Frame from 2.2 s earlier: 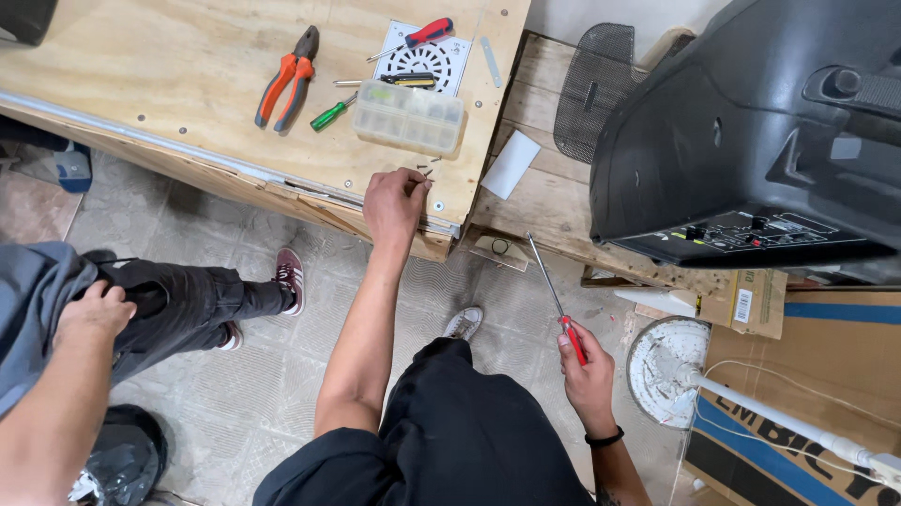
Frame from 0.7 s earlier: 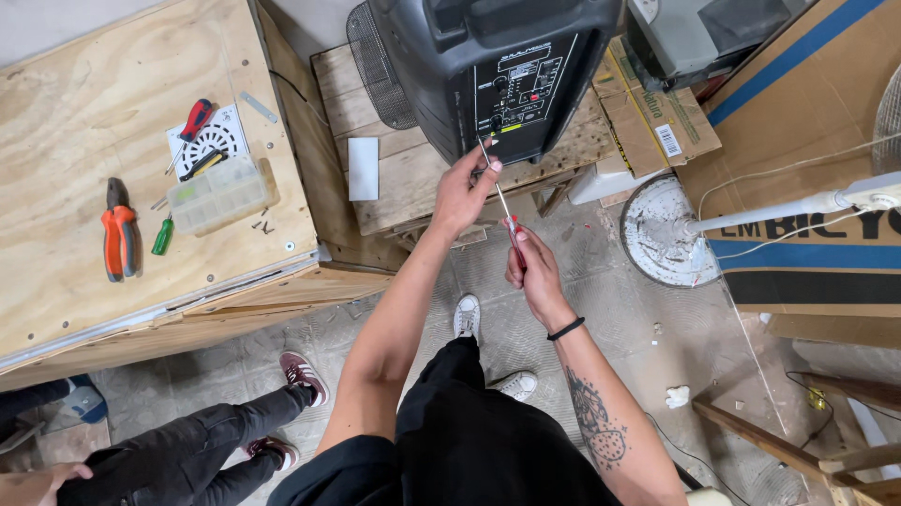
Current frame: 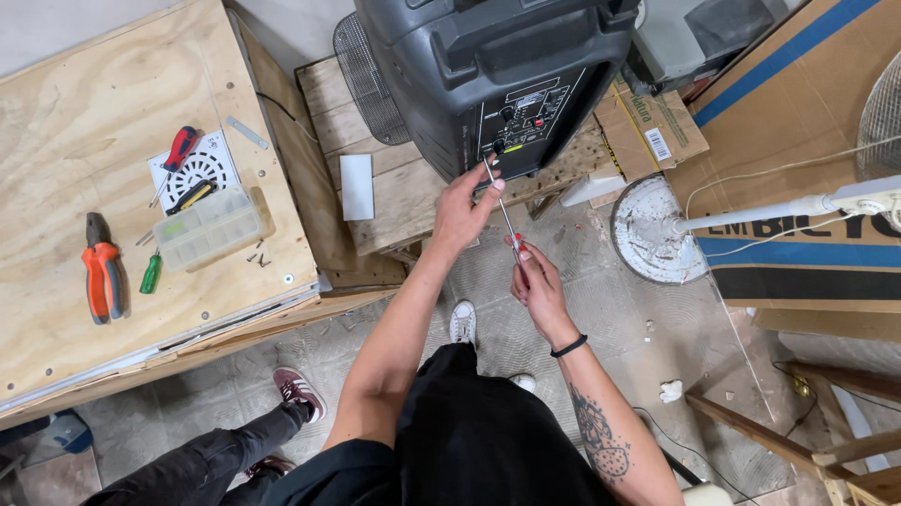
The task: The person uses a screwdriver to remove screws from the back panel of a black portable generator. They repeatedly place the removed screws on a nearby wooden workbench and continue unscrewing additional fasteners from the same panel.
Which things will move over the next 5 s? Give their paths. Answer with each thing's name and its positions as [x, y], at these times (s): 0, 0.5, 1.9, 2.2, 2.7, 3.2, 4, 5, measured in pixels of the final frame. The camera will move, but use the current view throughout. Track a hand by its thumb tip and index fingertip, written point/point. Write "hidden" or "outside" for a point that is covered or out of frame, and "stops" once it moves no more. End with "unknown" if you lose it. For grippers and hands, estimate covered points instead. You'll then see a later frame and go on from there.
right hand: [524, 253]/[508, 236] [517, 254]/[521, 232] [511, 261]/[519, 241] [523, 251]/[496, 249] [524, 255]/[495, 254] [522, 256]/[496, 249] [513, 261]/[522, 245] [510, 263]/[521, 239]

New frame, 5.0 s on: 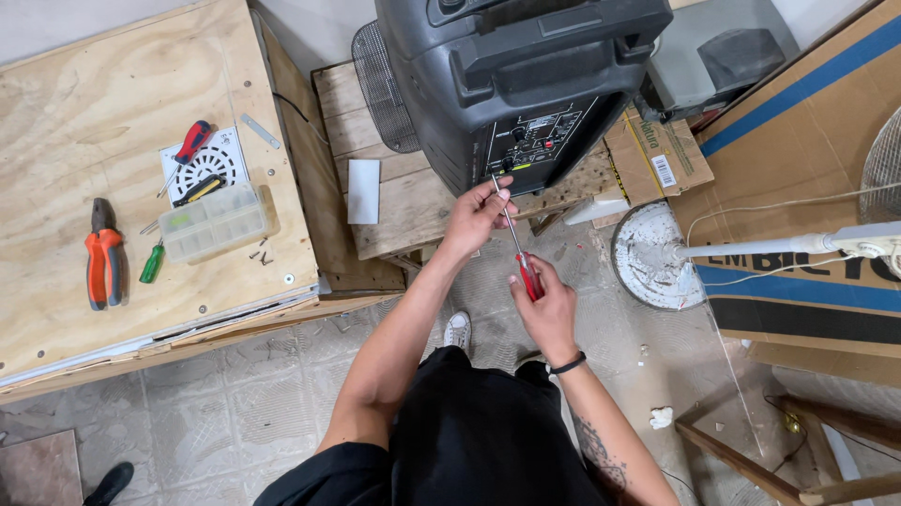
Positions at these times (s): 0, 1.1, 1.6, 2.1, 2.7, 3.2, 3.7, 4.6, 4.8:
long red-handled screwdriver: [517, 243] [515, 249] [514, 248] [512, 250] [515, 247] [516, 241] [515, 244] [525, 252] [530, 266]
left hand: [506, 192]/[509, 178] [505, 194]/[511, 181] [505, 195]/[510, 179] [504, 193]/[510, 181] [504, 193]/[509, 180] [506, 190]/[510, 177] [503, 188]/[507, 174] [494, 169]/[500, 171] [491, 177]/[502, 177]
right hand: [512, 280]/[525, 257] [537, 273]/[504, 269] [534, 275]/[505, 267] [527, 276]/[501, 270] [524, 276]/[509, 269] [522, 277]/[517, 261] [520, 283]/[527, 261] [532, 283]/[538, 264] [538, 298]/[544, 278]

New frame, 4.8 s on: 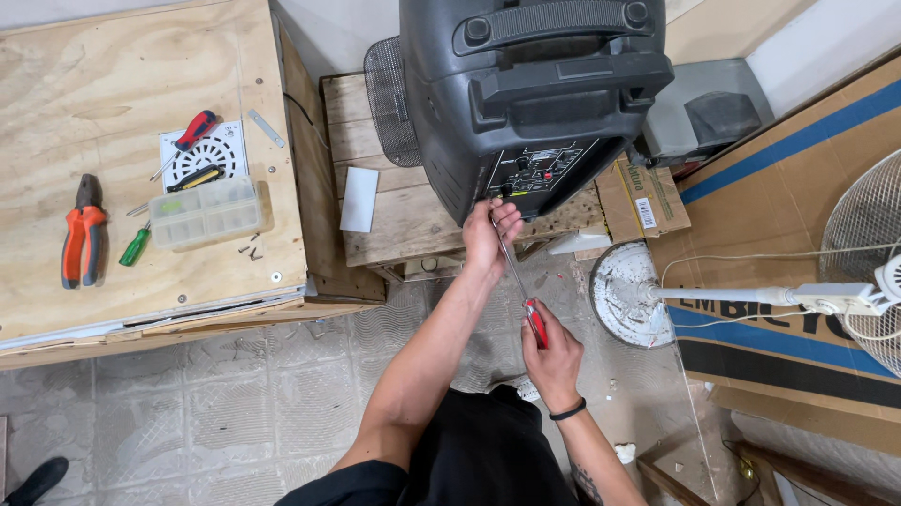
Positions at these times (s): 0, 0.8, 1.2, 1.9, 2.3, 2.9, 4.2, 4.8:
long red-handled screwdriver: [521, 288] [469, 308] [438, 307] [448, 305] [501, 320] [560, 287] [561, 249] [559, 248]
small metal screw: [491, 207] [316, 242] hidden hidden hidden hidden hidden hidden
left hand: [492, 198]/[502, 200] [312, 250]/[311, 240] [258, 249]/[255, 242] [381, 276]/[376, 262] [506, 281]/[505, 253] [561, 243]/[559, 227] [565, 202]/[565, 179] [564, 199]/[568, 190]
right hand: [526, 320]/[534, 301] [484, 338]/[486, 315] [450, 335]/[455, 312] [457, 338]/[459, 317] [498, 356]/[505, 331] [562, 329]/[561, 300] [560, 285]/[564, 267] [555, 278]/[564, 271]

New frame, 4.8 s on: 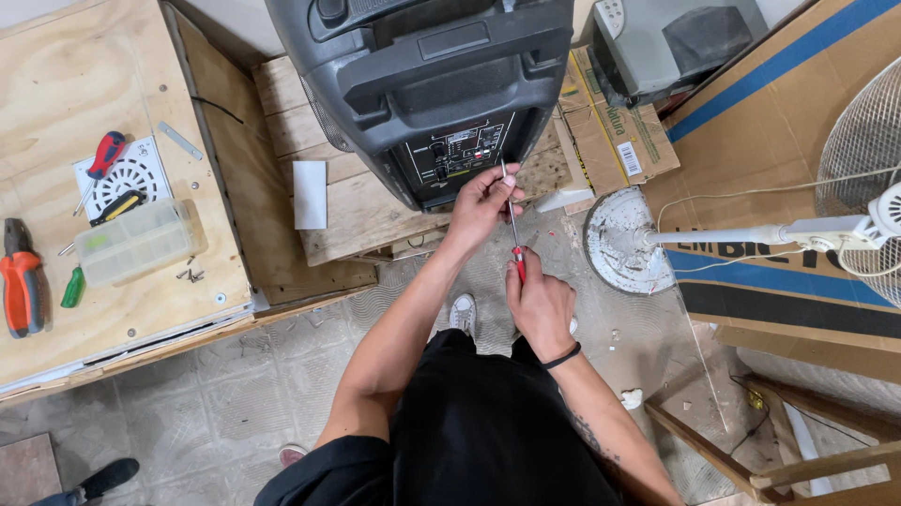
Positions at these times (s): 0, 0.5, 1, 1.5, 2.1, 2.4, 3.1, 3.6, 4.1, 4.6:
right hand: [512, 265]/[523, 255] [511, 267]/[512, 275] [513, 264]/[497, 271] [528, 265]/[502, 266] [523, 264]/[494, 265] [512, 270]/[528, 272] [516, 273]/[531, 264] [515, 275]/[527, 262] [522, 274]/[520, 255] [532, 272]/[510, 263]

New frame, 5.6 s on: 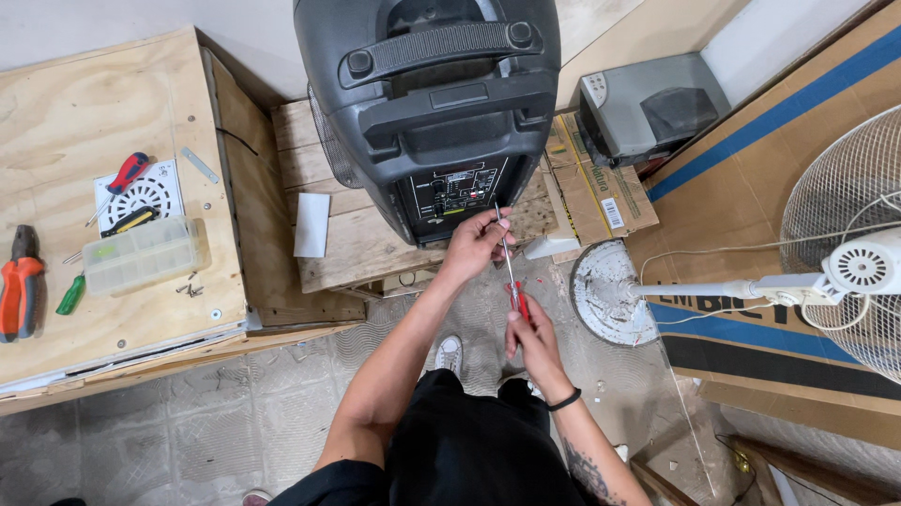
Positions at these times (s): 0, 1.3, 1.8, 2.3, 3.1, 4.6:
left hand: [508, 222]/[511, 212] [506, 223]/[509, 210] [506, 221]/[509, 209] [505, 221]/[509, 211] [506, 220]/[510, 212] [497, 198]/[497, 201]

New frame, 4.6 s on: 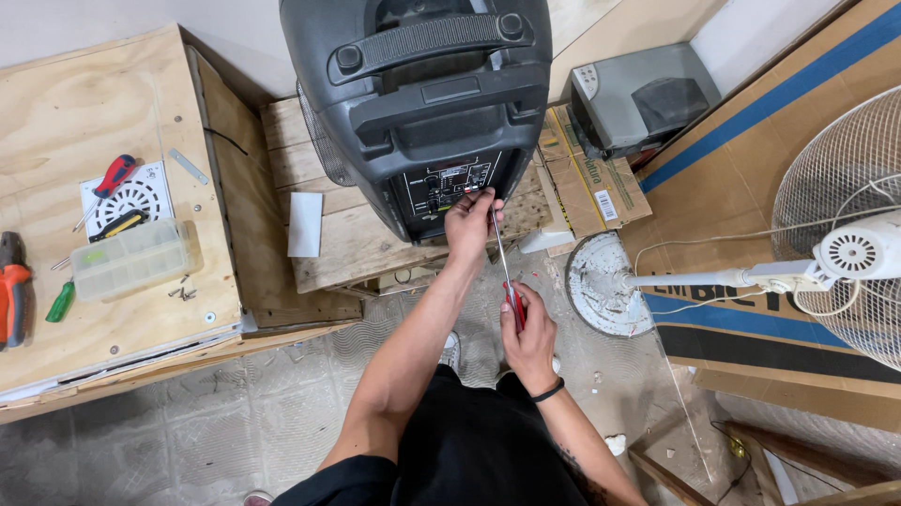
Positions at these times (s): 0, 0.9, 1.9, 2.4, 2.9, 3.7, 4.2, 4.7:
long red-handled screwdriver: [505, 271] [506, 269] [507, 269] [511, 294] [482, 333] [353, 336] [332, 340] [336, 342]
small metal screw: hidden hidden [493, 196] [490, 207] [386, 268] [183, 301] [194, 287] [187, 289]
left hand: [493, 191]/[494, 193] [489, 191]/[501, 190] [490, 191]/[506, 194] [487, 206]/[495, 202] [384, 271]/[384, 262] [185, 311]/[185, 302] [194, 294]/[190, 285] [182, 296]/[181, 291]
right hand: [508, 304]/[514, 282] [502, 305]/[512, 286] [509, 303]/[516, 291] [517, 324]/[523, 309] [498, 353]/[487, 345] [369, 354]/[363, 350] [346, 356]/[340, 353] [351, 361]/[345, 356]

